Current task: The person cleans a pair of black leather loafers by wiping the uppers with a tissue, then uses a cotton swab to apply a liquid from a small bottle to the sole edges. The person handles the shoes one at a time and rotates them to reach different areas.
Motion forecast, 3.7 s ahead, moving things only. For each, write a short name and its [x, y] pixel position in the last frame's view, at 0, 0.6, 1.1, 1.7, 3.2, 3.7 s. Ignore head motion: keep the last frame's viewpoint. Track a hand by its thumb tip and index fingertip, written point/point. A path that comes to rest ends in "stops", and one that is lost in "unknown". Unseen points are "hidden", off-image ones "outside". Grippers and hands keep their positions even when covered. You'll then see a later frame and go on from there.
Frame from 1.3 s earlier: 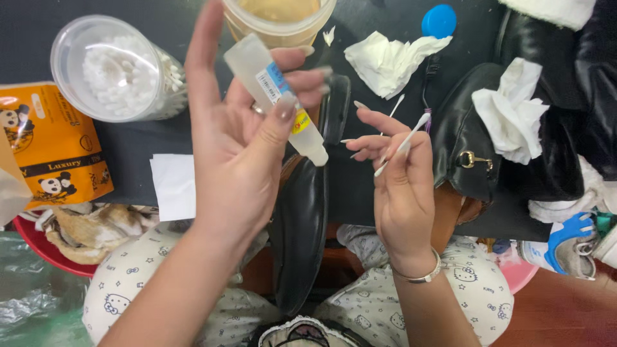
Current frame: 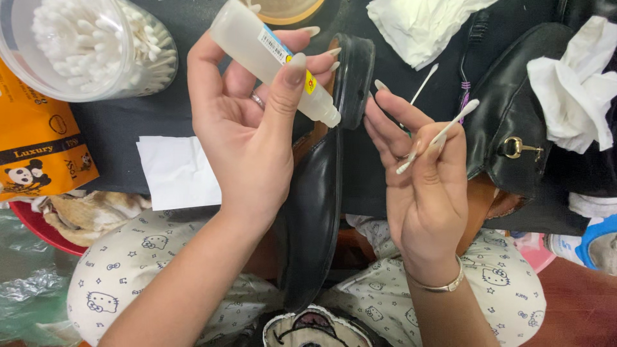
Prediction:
small translucent bottle: [275, 63] [278, 61] [276, 63] [274, 63] [257, 64] [256, 73]
white cotton swab: [438, 137] [438, 132] [387, 141] [373, 149] [380, 150] [383, 151]
left hand: [291, 69]/[254, 37] [300, 71]/[256, 37] [294, 70]/[253, 37] [289, 71]/[245, 37] [241, 80]/[206, 34] [242, 72]/[192, 27]
right hand: [432, 140]/[413, 149] [432, 135]/[415, 145] [390, 145]/[395, 143] [371, 149]/[374, 150] [377, 150]/[382, 140] [381, 152]/[389, 139]

